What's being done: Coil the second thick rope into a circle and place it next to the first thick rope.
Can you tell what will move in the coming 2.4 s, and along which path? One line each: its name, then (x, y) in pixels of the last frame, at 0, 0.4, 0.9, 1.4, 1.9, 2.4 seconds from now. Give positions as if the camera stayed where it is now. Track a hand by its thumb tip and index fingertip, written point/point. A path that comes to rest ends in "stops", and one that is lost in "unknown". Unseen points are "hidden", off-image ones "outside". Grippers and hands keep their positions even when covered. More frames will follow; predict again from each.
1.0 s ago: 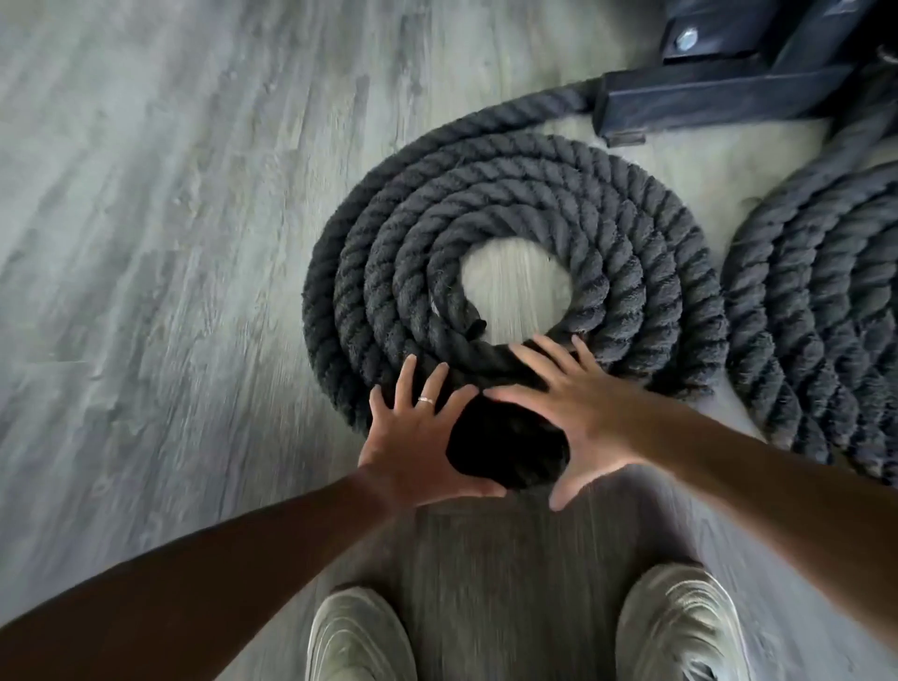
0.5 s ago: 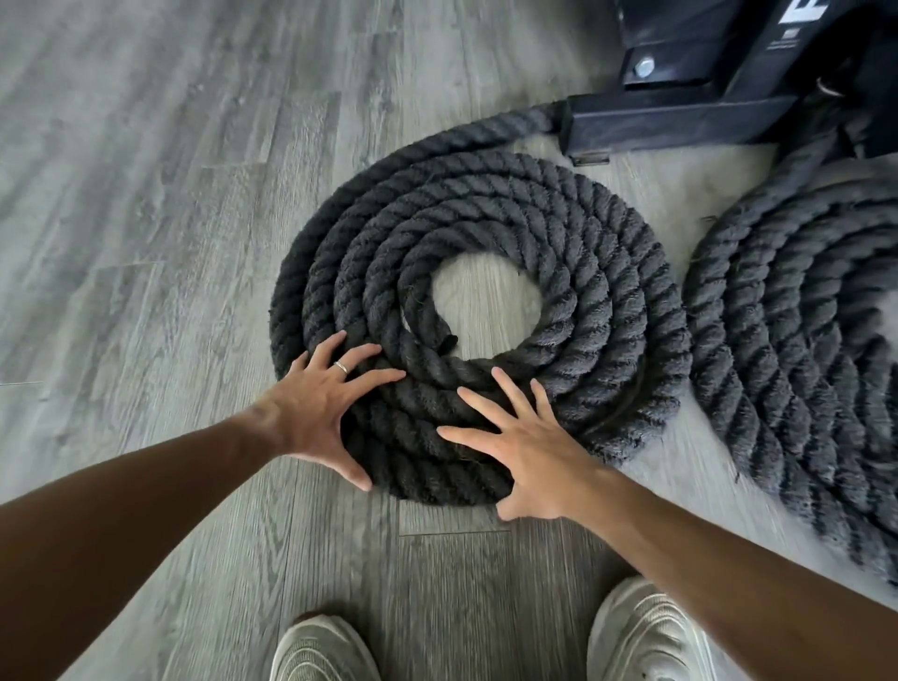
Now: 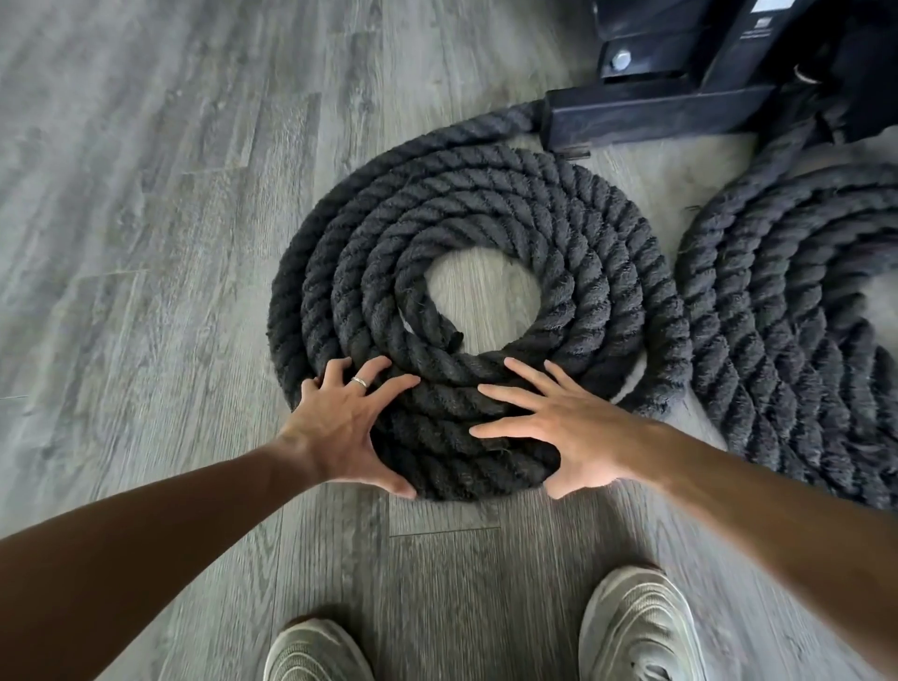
thick black coiled rope: (480, 306) (498, 301) (468, 307) (474, 304) (504, 301) (508, 298)
left hand: (415, 498)/(415, 373) (465, 495)/(445, 372) (351, 366)/(301, 334) (358, 372)/(312, 341) (524, 410)/(530, 337) (624, 425)/(590, 330)
right hand: (550, 485)/(472, 421) (585, 491)/(514, 421) (620, 376)/(694, 361) (644, 366)/(703, 334) (744, 430)/(827, 383) (751, 429)/(819, 376)

